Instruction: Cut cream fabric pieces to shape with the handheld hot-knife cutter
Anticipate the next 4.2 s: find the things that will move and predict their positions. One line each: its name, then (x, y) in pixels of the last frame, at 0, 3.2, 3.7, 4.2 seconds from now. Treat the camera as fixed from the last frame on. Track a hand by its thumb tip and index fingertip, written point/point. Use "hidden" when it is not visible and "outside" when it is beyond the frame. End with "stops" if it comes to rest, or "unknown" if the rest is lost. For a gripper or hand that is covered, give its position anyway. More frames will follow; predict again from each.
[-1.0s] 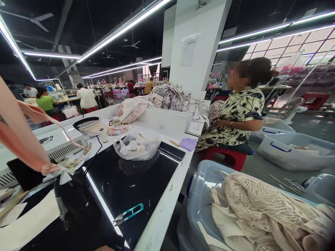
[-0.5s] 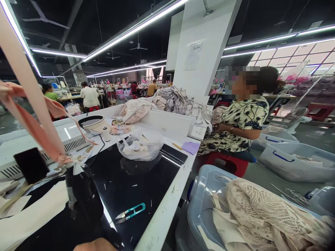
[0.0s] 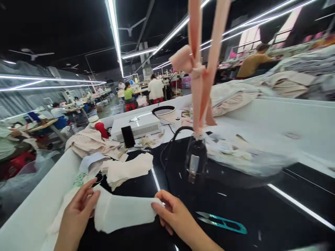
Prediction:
curved cream fabric piece: (125, 212) hidden hidden (150, 243)

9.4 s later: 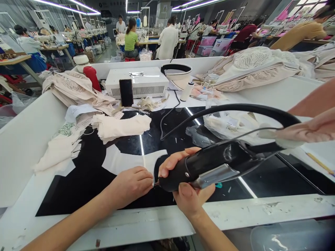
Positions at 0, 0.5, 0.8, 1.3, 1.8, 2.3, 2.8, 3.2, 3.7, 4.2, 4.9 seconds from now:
black handheld hot-knife cutter: (209, 166) (208, 165) (210, 166) (208, 165) (207, 165) (204, 165) (205, 162) (202, 160) (201, 161) (197, 163) (197, 169)
left hand: (154, 185)/(152, 186) (153, 184)/(153, 185) (156, 188)/(152, 186) (154, 184)/(153, 185) (147, 184)/(153, 181) (147, 184)/(151, 180) (146, 184)/(151, 180) (147, 184)/(152, 181) (146, 184)/(151, 182) (146, 185)/(152, 182) (144, 186)/(151, 179)
right hand: (182, 181)/(187, 152) (179, 179)/(187, 152) (179, 180)/(188, 152) (177, 180)/(187, 153) (179, 182)/(187, 153) (176, 179)/(185, 153) (176, 175)/(186, 149) (175, 173)/(185, 148) (176, 176)/(184, 149) (171, 171)/(182, 150) (171, 184)/(180, 157)

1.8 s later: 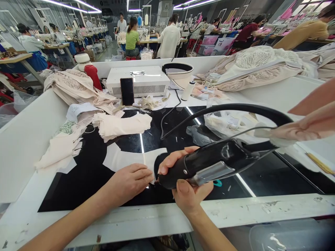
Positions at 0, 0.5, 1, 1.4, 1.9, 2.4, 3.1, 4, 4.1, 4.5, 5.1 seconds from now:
black handheld hot-knife cutter: (207, 163) (204, 162) (205, 160) (202, 158) (201, 159) (197, 161) (197, 166) (221, 151) (220, 150) (217, 150) (226, 153)
curved cream fabric piece: (134, 160) (133, 160) (134, 160) (134, 161) (134, 161) (134, 161) (134, 163) (124, 171) stops
left hand: (148, 182)/(153, 179) (147, 182)/(151, 178) (146, 182)/(151, 178) (147, 182)/(152, 179) (146, 182)/(151, 180) (146, 183)/(152, 180) (144, 184)/(151, 177) (160, 183)/(166, 178) (160, 182)/(165, 177) stops
right hand: (178, 179)/(187, 151) (176, 176)/(185, 151) (176, 172)/(187, 147) (175, 170)/(185, 146) (176, 173)/(184, 147) (171, 169)/(182, 148) (171, 181)/(181, 155) (191, 153)/(205, 147) (189, 154)/(204, 148) (188, 154)/(203, 149) (197, 155)/(206, 149)

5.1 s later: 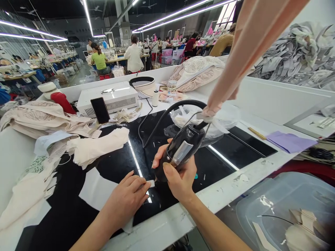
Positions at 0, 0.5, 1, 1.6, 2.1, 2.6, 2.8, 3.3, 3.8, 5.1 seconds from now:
black handheld hot-knife cutter: (181, 150) (177, 152) (178, 155) (176, 149) (167, 148) (174, 147) (176, 151) (179, 153) (177, 157) (179, 167)
left hand: (146, 192)/(151, 185) (146, 193)/(151, 183) (142, 195)/(147, 189) (142, 196)/(146, 189) (143, 196)/(146, 189) (141, 197)/(146, 190) (140, 197)/(146, 189) (141, 196)/(146, 189) (139, 194)/(145, 185) (129, 198)/(139, 192)
right hand: (160, 159)/(168, 150) (156, 161)/(165, 153) (158, 165)/(167, 153) (158, 160)/(165, 144) (151, 156)/(158, 142) (155, 156)/(163, 143) (158, 161)/(164, 144) (159, 163)/(165, 147) (160, 163)/(167, 147) (156, 176)/(166, 163)

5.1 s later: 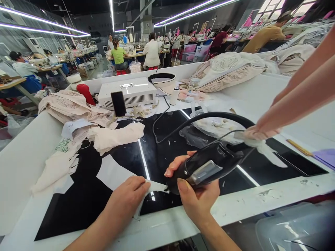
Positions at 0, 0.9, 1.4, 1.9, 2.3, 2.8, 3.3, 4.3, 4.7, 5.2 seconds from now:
black handheld hot-knife cutter: (203, 167) (205, 178) (204, 179) (185, 158) (184, 158) (175, 157) (169, 152) (166, 149) (194, 153) (195, 163)
curved cream fabric piece: (124, 178) (124, 180) (124, 182) (126, 181) (126, 181) (125, 181) (126, 181) (126, 176) (130, 182) (122, 189)
left hand: (141, 189)/(151, 186) (145, 197)/(151, 190) (149, 216)/(155, 193) (151, 217)/(156, 192) (152, 218)/(156, 192) (153, 215)/(156, 192) (153, 216)/(157, 192) (130, 190)/(143, 188) (135, 189)/(138, 179) (149, 198)/(155, 196)
right hand: (177, 172)/(188, 162) (170, 182)/(184, 173) (173, 186)/(185, 174) (163, 166)/(172, 152) (163, 167)/(172, 153) (157, 164)/(167, 153) (151, 159)/(161, 148) (150, 155)/(157, 148) (174, 163)/(180, 146) (174, 173)/(181, 151)

